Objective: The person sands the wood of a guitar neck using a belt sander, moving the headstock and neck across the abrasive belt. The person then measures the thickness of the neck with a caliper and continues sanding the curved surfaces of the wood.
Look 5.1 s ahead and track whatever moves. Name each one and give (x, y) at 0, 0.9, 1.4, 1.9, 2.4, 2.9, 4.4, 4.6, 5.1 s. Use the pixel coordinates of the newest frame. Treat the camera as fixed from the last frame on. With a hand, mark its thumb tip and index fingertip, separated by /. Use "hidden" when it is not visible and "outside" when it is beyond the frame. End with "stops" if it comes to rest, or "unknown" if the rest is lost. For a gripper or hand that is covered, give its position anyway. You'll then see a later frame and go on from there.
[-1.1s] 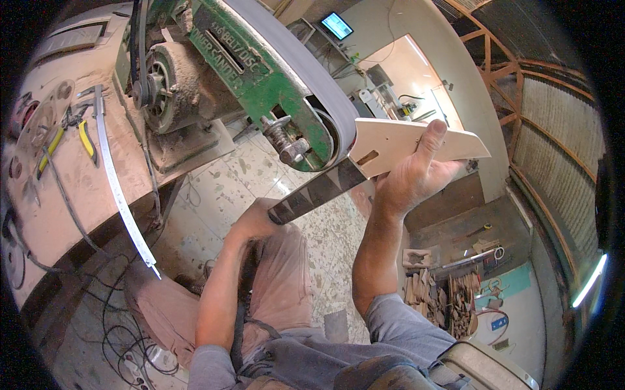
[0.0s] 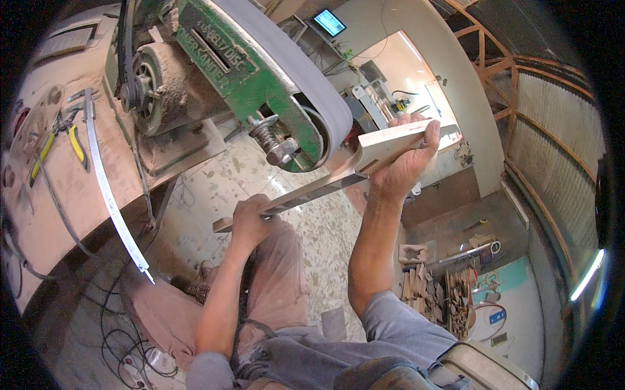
wooden guitar neck: (337, 181) (327, 215) (326, 239) (319, 240) (328, 231) (327, 233) (248, 233) stops
left hand: (274, 217)/(268, 209) (258, 219)/(263, 209) (250, 236)/(250, 220) (246, 247)/(243, 237) (232, 241)/(234, 233) (232, 241)/(235, 235) (222, 240)/(215, 233) stops
right hand: (437, 122)/(422, 122) (426, 185)/(419, 149) (431, 210)/(405, 199) (418, 225)/(389, 217) (417, 223)/(402, 214) (413, 223)/(397, 229) (297, 179)/(300, 171) (294, 180)/(298, 173) (298, 177)/(301, 170)

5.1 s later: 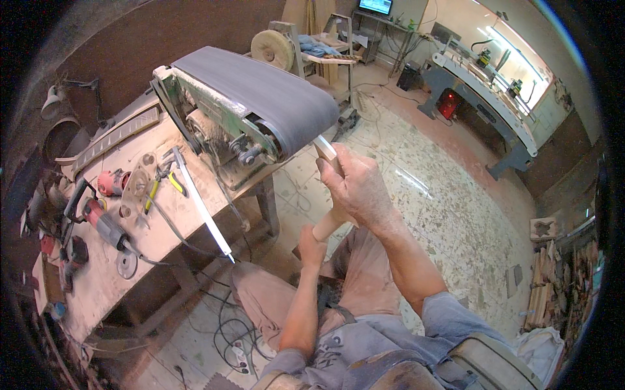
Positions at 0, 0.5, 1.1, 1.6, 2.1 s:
wooden guitar neck: (329, 223) (347, 206) (415, 196) (416, 200) (412, 201)
left hand: (323, 235)/(316, 230) (318, 235)/(309, 232) (352, 235)/(342, 230) (347, 243)/(343, 237) (344, 245)/(339, 243)
right hand: (324, 165)/(330, 158) (387, 150)/(387, 135) (494, 165)/(496, 153) (496, 171)/(502, 162) (491, 166)/(487, 170)

